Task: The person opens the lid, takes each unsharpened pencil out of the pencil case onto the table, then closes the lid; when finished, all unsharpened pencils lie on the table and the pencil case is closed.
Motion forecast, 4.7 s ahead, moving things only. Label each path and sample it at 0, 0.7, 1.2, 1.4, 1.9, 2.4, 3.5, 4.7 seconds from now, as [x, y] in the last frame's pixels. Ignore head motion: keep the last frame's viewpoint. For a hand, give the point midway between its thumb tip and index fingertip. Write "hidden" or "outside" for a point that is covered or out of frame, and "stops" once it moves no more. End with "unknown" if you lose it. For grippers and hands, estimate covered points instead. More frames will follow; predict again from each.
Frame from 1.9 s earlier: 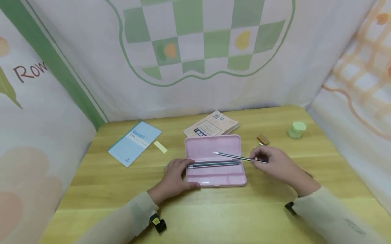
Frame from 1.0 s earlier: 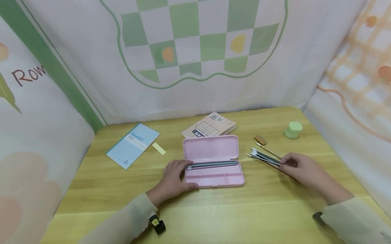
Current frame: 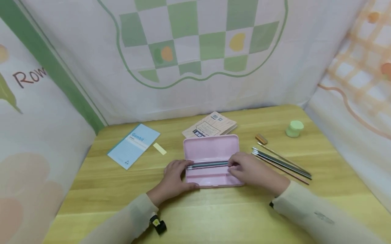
teal pencil: [213, 166] [216, 172] [213, 173] [213, 173] [216, 170] [235, 162] [271, 163] [272, 174]
right hand: [238, 169] [230, 171] [230, 172] [229, 173] [231, 171] [252, 165] [288, 167] [279, 170]

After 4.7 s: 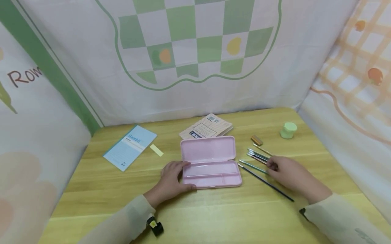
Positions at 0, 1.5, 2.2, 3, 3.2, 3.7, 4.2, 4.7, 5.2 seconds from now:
dark red pencil: hidden hidden [209, 174] [216, 170] [220, 167] [238, 161] [261, 160] [274, 162] [273, 166]
right hand: [274, 170] [224, 169] [224, 175] [227, 171] [233, 168] [253, 165] [275, 164] [287, 167] [284, 172]

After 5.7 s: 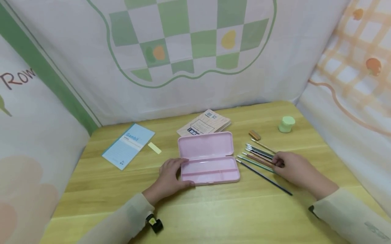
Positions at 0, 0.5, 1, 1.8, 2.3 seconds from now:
pink pencil case: [208, 159] [208, 159] [209, 160] [209, 170] [208, 171]
right hand: [280, 167] [252, 143] [230, 133] [227, 168] [226, 170]

